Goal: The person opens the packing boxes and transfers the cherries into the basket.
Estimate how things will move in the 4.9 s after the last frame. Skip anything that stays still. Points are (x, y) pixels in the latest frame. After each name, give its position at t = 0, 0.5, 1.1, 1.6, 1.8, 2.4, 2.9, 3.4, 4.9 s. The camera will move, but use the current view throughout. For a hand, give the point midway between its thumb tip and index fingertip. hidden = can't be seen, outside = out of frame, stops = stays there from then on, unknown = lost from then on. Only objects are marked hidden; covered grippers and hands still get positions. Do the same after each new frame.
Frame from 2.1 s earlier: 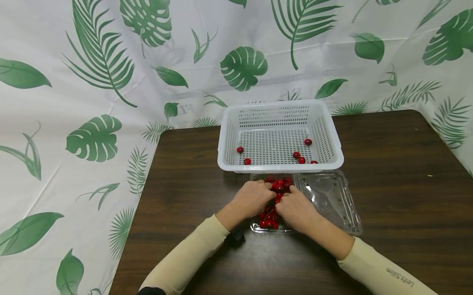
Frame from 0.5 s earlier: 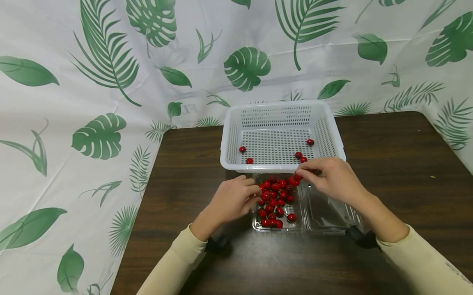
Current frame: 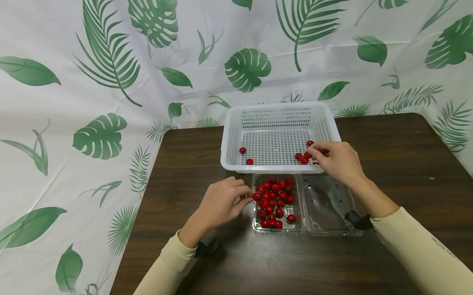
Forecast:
red cherry: (307, 155) (305, 159) (277, 154) stops
red cherry: (256, 196) (251, 180) (251, 155) (249, 153) (248, 155) (261, 151) stops
left hand: (254, 200) (249, 184) (240, 156) (240, 153) (240, 155) (271, 202) (271, 210) (271, 211) (274, 202)
right hand: (311, 151) (310, 156) (306, 160) (287, 198) (286, 208) (286, 215) (289, 210) (289, 212) (288, 197)

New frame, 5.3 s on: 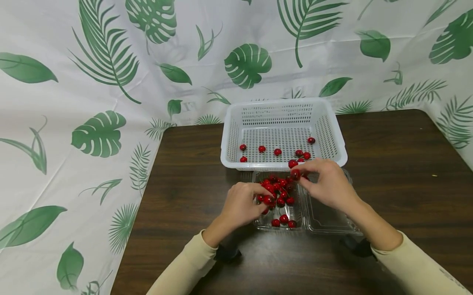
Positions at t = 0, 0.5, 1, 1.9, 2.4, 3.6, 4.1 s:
small bunch of red cherries: (294, 170) (304, 145) (303, 148) (297, 155) (297, 155) hidden hidden
small bunch of red cherries: (267, 201) (263, 204) (260, 199) (246, 152) (244, 143) hidden hidden
left hand: (270, 199) (266, 203) (263, 197) (250, 151) (249, 143) (270, 189) (270, 194)
right hand: (298, 175) (309, 151) (307, 152) (305, 152) (284, 183) (283, 196) (283, 202)

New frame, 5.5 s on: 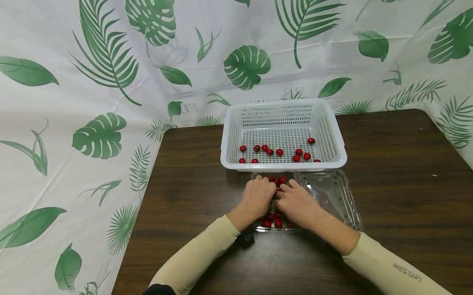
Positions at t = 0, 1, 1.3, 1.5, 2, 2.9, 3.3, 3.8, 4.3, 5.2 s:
small bunch of red cherries: hidden (283, 200) (296, 177) (302, 164) (305, 154) (300, 158) hidden hidden hidden hidden
small bunch of red cherries: hidden (267, 187) (264, 181) (262, 177) (247, 150) (244, 140) (245, 145) (245, 148) (247, 151) hidden
left hand: (271, 194) (269, 189) (266, 184) (263, 180) (251, 153) (247, 143) (248, 147) (250, 149) (251, 149) (272, 192)
right hand: (283, 206) (288, 198) (298, 176) (305, 160) (310, 148) (305, 154) (300, 163) (287, 196) (278, 208) (272, 210)

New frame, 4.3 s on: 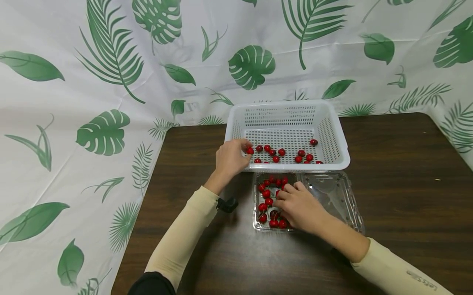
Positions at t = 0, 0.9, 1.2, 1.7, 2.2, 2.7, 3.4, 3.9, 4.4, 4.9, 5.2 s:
red cherry: hidden hidden hidden hidden hidden hidden hidden hidden hidden (289, 190) (298, 167)
left hand: (254, 149) (274, 193) (272, 194) (274, 193) (275, 194) (275, 193) (273, 193) (270, 193) (266, 191) (263, 189) (263, 183)
right hand: (280, 209) (274, 211) (275, 209) (280, 211) (281, 210) (280, 211) (279, 209) (281, 212) (282, 208) (289, 192) (296, 169)

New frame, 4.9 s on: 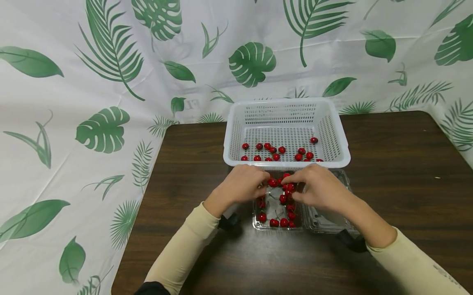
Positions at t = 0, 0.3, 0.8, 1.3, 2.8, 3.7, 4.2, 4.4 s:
red cherry: (289, 188) (298, 165) (301, 149) (304, 150) hidden hidden hidden hidden
red cherry: (272, 182) (271, 176) (268, 163) (263, 148) hidden hidden hidden hidden
left hand: (263, 187) (263, 181) (262, 168) (258, 154) (277, 181) (277, 190) (275, 192) (273, 193)
right hand: (289, 190) (296, 167) (299, 151) (302, 149) (294, 195) (291, 196) (288, 201) (287, 201)

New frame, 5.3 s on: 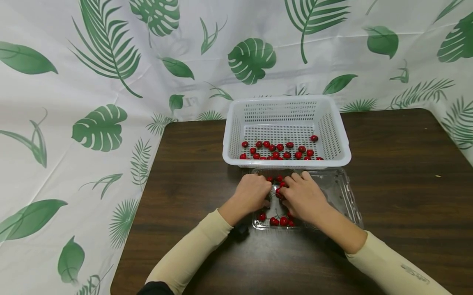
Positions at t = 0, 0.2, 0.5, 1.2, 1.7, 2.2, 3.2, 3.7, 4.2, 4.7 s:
red cherry: (279, 193) (283, 196) (282, 192) (298, 163) (299, 153) hidden hidden hidden hidden hidden
red cherry: hidden hidden hidden hidden hidden hidden hidden (281, 189) (283, 188) (291, 154)
left hand: (268, 199) (268, 200) (266, 203) (266, 197) (269, 194) (270, 192) (272, 197) (272, 192) (271, 188) (273, 186)
right hand: (287, 198) (287, 199) (287, 196) (299, 165) (302, 154) (287, 197) (290, 208) (288, 204) (288, 186) (297, 153)

